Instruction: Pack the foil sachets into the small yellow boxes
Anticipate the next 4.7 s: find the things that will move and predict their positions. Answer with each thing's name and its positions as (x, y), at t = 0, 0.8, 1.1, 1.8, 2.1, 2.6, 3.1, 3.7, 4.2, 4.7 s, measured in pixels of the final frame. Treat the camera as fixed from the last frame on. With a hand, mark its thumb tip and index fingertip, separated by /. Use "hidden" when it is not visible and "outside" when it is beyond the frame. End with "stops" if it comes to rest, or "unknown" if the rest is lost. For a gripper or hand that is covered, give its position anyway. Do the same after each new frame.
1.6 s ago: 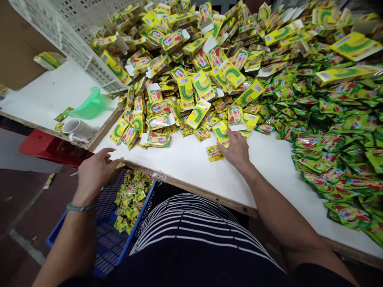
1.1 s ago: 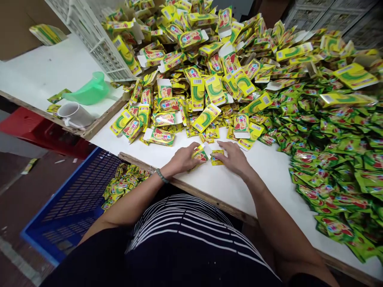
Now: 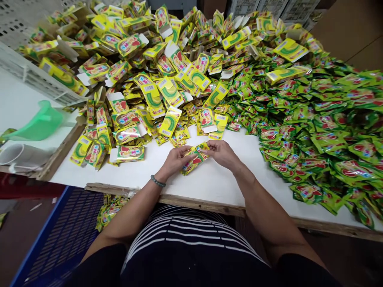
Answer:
small yellow box: (193, 162) (189, 163) (187, 163) (188, 161) (184, 165) (185, 166) (187, 170) (186, 169) (180, 168) (173, 165)
yellow foil sachet: (203, 149) (201, 147) (199, 147) (198, 149) (195, 149) (197, 151) hidden hidden hidden hidden
green foil sachet: (234, 127) (234, 127) (234, 127) (230, 130) (228, 132) (213, 146) (203, 156) (200, 154) (196, 152) hidden
left hand: (197, 156)/(196, 152) (197, 156)/(196, 151) (194, 154)/(193, 150) (195, 153)/(191, 151) (192, 155)/(188, 151) (195, 157)/(192, 153) (197, 161)/(197, 156) (197, 161)/(198, 156) (195, 157)/(193, 151) (191, 153)/(188, 148)
right hand: (199, 149)/(207, 153) (198, 143)/(206, 143) (198, 144)/(205, 146) (224, 141)/(222, 131) (224, 136)/(223, 132) (209, 147)/(211, 143) (201, 154)/(204, 153) (196, 155)/(202, 153) (196, 149)/(200, 149) (194, 150)/(194, 140)

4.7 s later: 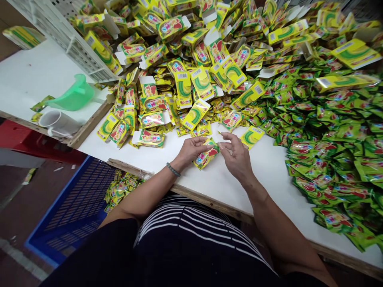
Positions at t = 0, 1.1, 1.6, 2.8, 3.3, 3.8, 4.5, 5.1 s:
small yellow box: (206, 155) (210, 159) (215, 157) (174, 163) stops
small yellow box: (252, 137) (252, 137) (252, 137) (252, 137) (250, 130) (244, 129) (221, 144) (219, 148)
green foil sachet: hidden hidden hidden (253, 143) (241, 141) (240, 138) (238, 134) (224, 139)
green foil sachet: hidden hidden hidden (250, 151) (243, 155) stops
left hand: (215, 148)/(211, 143) (213, 146)/(205, 138) (213, 146)/(211, 140) (218, 144)/(225, 132) (227, 136)/(229, 135) (224, 133)/(231, 129) (218, 139)/(211, 136) (220, 147)/(216, 139)
right hand: (218, 145)/(219, 136) (214, 147)/(213, 149) (219, 150)/(214, 149) (248, 144)/(254, 140) (241, 142)/(242, 145) (243, 137)/(241, 139) (237, 135)/(236, 139) (223, 141)/(223, 145)

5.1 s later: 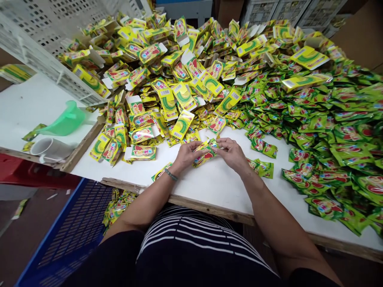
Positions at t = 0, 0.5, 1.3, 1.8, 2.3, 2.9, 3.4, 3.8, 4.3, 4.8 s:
small yellow box: (204, 155) (160, 141) (192, 160) (193, 162) (195, 160) (195, 163) (195, 157) (192, 157) (192, 159) (196, 159)
green foil sachet: (212, 145) (168, 127) hidden hidden hidden hidden hidden hidden hidden hidden
yellow foil sachet: hidden (184, 142) (210, 153) (210, 155) (208, 148) (209, 149) hidden hidden hidden hidden
left hand: (209, 153)/(205, 146) (166, 134)/(162, 131) (201, 153)/(201, 151) (203, 155)/(202, 153) (202, 151)/(204, 151) (202, 154)/(204, 153) (199, 146)/(199, 142) (199, 148)/(197, 144) (198, 147)/(193, 144) (200, 150)/(197, 145)
right hand: (211, 147)/(213, 150) (186, 147)/(184, 144) (216, 145)/(212, 146) (215, 147)/(209, 150) (210, 145)/(212, 137) (206, 153)/(211, 143) (207, 146)/(210, 138) (202, 150)/(200, 149) (202, 148)/(196, 149) (204, 149)/(201, 149)

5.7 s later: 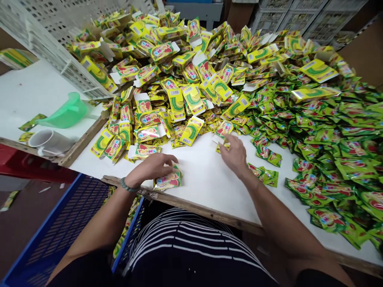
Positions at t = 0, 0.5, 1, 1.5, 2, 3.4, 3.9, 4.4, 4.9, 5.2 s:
small yellow box: (224, 130) (229, 130) (221, 145) (212, 162) (218, 166) (213, 163) (216, 169) (218, 168) (217, 166) (213, 157)
yellow foil sachet: (222, 147) (222, 147) (224, 147) (223, 150) (229, 156) (221, 153) hidden hidden hidden hidden
green foil sachet: (241, 163) (241, 163) (241, 163) (241, 163) (241, 163) (239, 151) (228, 163) (225, 159) hidden hidden
left hand: (179, 169)/(180, 165) (218, 155)/(211, 140) unknown
right hand: (217, 145)/(218, 136) (230, 127)/(227, 127) (223, 146)/(231, 150) (225, 149)/(231, 152) (232, 156)/(237, 157) (235, 150)/(236, 150) (225, 160)/(221, 160) (224, 159)/(220, 144) (222, 154)/(222, 141) (221, 151)/(220, 146)

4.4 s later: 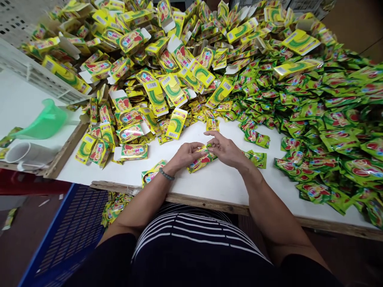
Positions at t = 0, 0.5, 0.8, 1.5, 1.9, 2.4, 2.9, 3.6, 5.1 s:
small yellow box: (150, 177) (150, 177) (150, 177) (150, 177) (150, 177) (150, 177) (150, 177) (150, 177) (151, 190)
small yellow box: (158, 168) (158, 168) (158, 168) (158, 168) (158, 168) (158, 168) (158, 168) (158, 168) (158, 182)
small yellow box: (200, 160) (201, 158) (196, 150) (199, 153) (201, 155) (197, 153) (197, 152) (197, 154) (162, 173)
left hand: (211, 154)/(208, 150) (211, 154)/(207, 144) (199, 137)/(194, 132) (202, 141)/(197, 136) (205, 145)/(205, 140) (200, 141)/(202, 137) (198, 139)/(200, 137) (199, 142)/(202, 139) (164, 191)/(163, 170)
right hand: (210, 149)/(205, 135) (207, 145)/(206, 132) (205, 142)/(206, 137) (203, 142)/(202, 142) (209, 146)/(207, 145) (208, 146)/(205, 144) (205, 145)/(202, 147) (210, 152)/(207, 148) unknown

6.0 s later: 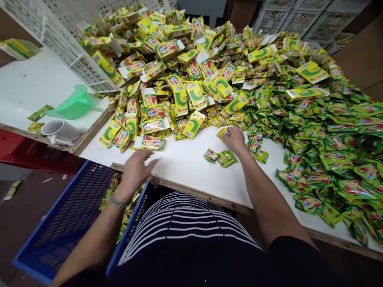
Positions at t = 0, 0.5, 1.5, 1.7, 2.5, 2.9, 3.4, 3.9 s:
small yellow box: (193, 124) (193, 124) (190, 122) (199, 142) (208, 158) (203, 155) stops
yellow foil sachet: (223, 135) (229, 143) (224, 142) (231, 136) (219, 147) (208, 145) hidden hidden
green foil sachet: (211, 155) (208, 152) (214, 144) (220, 138) (214, 150) hidden hidden hidden
left hand: (158, 159)/(154, 157) (210, 149)/(205, 147) (194, 131)/(190, 119) (206, 148)/(202, 145) (217, 159)/(213, 152) (212, 155)/(208, 151) (208, 148)/(201, 138) (208, 149)/(201, 143)
right hand: (220, 135)/(224, 135) (226, 140)/(226, 141) (220, 140)/(220, 137) (226, 136)/(227, 131) (215, 148)/(216, 145) (212, 144)/(212, 149) (212, 145)/(211, 144) (210, 148)/(208, 145)

